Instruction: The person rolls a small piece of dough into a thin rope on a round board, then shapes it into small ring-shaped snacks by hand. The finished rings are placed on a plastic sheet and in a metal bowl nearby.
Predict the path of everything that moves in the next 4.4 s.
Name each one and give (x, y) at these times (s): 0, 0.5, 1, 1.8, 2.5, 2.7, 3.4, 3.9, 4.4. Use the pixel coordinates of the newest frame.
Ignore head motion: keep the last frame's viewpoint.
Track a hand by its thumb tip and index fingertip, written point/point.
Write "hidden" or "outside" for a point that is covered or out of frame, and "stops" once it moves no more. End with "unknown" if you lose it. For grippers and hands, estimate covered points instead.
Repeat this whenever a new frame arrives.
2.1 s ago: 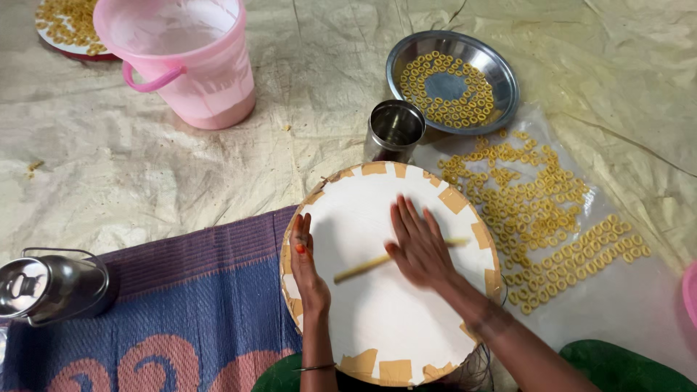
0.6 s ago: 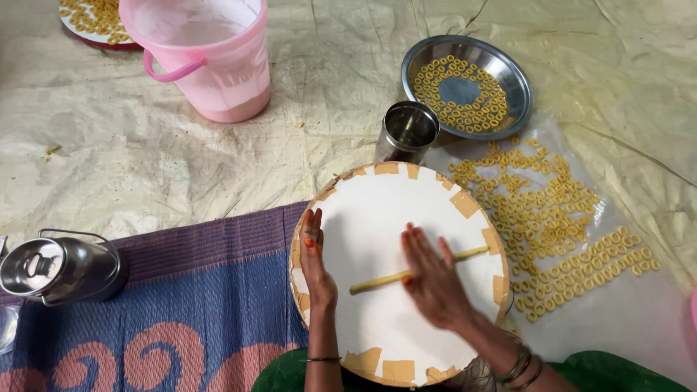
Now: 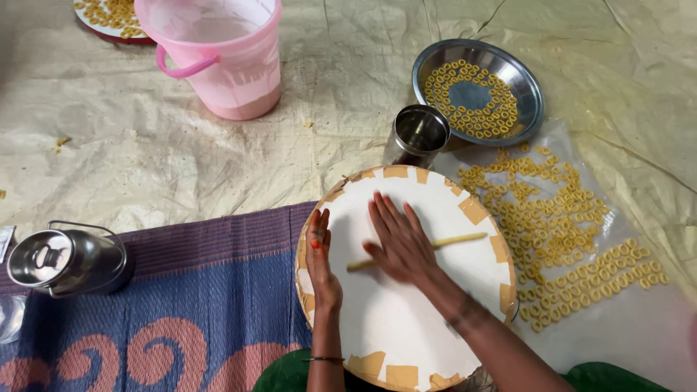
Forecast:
yellow dough rope: (417, 248) (425, 266) (419, 263) (413, 250) (408, 242) (413, 257) (413, 243) (428, 283) (411, 235)
left hand: (315, 242)/(314, 211) (310, 243)/(312, 212) (308, 242)/(311, 212) (293, 243)/(298, 213) (287, 247)/(297, 216) (285, 245)/(296, 215) (282, 245)/(294, 214) (288, 245)/(296, 214) (295, 242)/(299, 213)
right hand: (366, 242)/(377, 200) (359, 272)/(371, 228) (352, 277)/(361, 229) (327, 246)/(334, 204) (324, 217)/(331, 182) (325, 257)/(324, 219) (324, 218)/(328, 183) (389, 310)/(394, 261) (362, 205)/(366, 172)

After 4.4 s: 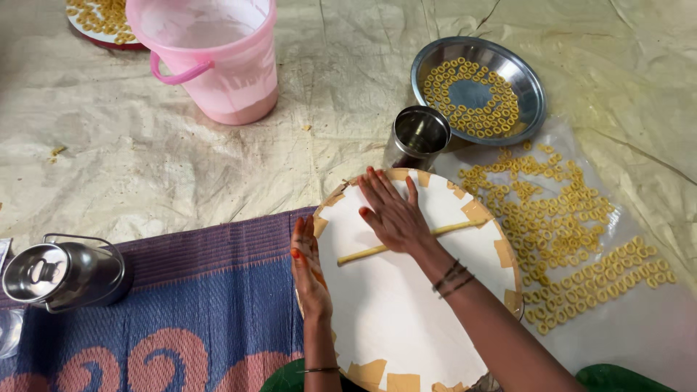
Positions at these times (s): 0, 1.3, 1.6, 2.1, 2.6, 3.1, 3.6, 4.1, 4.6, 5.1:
yellow dough rope: (412, 240) (416, 262) (417, 263) (394, 275) (398, 278) (395, 279) (398, 263) (414, 282) (406, 241) (435, 288)
left hand: (294, 250)/(298, 219) (426, 278)/(425, 252) (425, 269)/(427, 254) (433, 264)/(431, 257) (414, 256)/(411, 240) (337, 236)/(339, 224) (318, 242)/(318, 220) stops
right hand: (361, 210)/(364, 177) (439, 262)/(428, 255) (439, 266)/(433, 258) (454, 247)/(446, 238) (545, 166)/(550, 161) (535, 217)/(532, 215) (395, 240)/(411, 206) (419, 281)/(422, 239) (395, 204)/(408, 169) (438, 287)/(447, 245)

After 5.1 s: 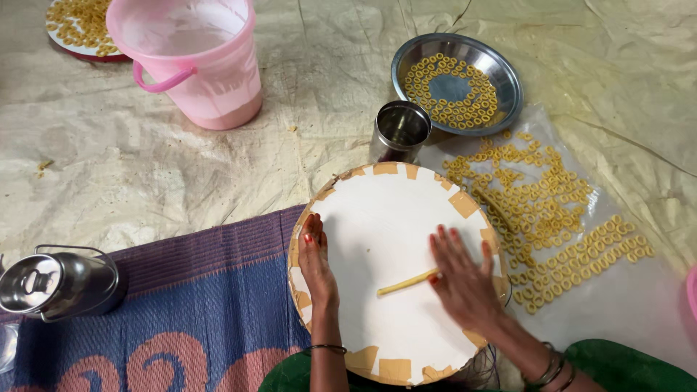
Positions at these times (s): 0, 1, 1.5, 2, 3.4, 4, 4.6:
yellow dough rope: (425, 277) (414, 270) (409, 268) (398, 244) (405, 293) (392, 266) (401, 265)
left hand: (306, 235)/(311, 216) (306, 235)/(311, 215) (301, 234)/(310, 215) (299, 235)/(307, 216) (293, 238)/(300, 220) (386, 279)/(324, 239) (398, 309)/(337, 243)
right hand: (427, 276)/(434, 234) (382, 267)/(394, 227) (372, 276)/(378, 231) (337, 221)/(347, 185) (351, 321)/(346, 282) (408, 312)/(443, 248) (415, 309)/(459, 244)

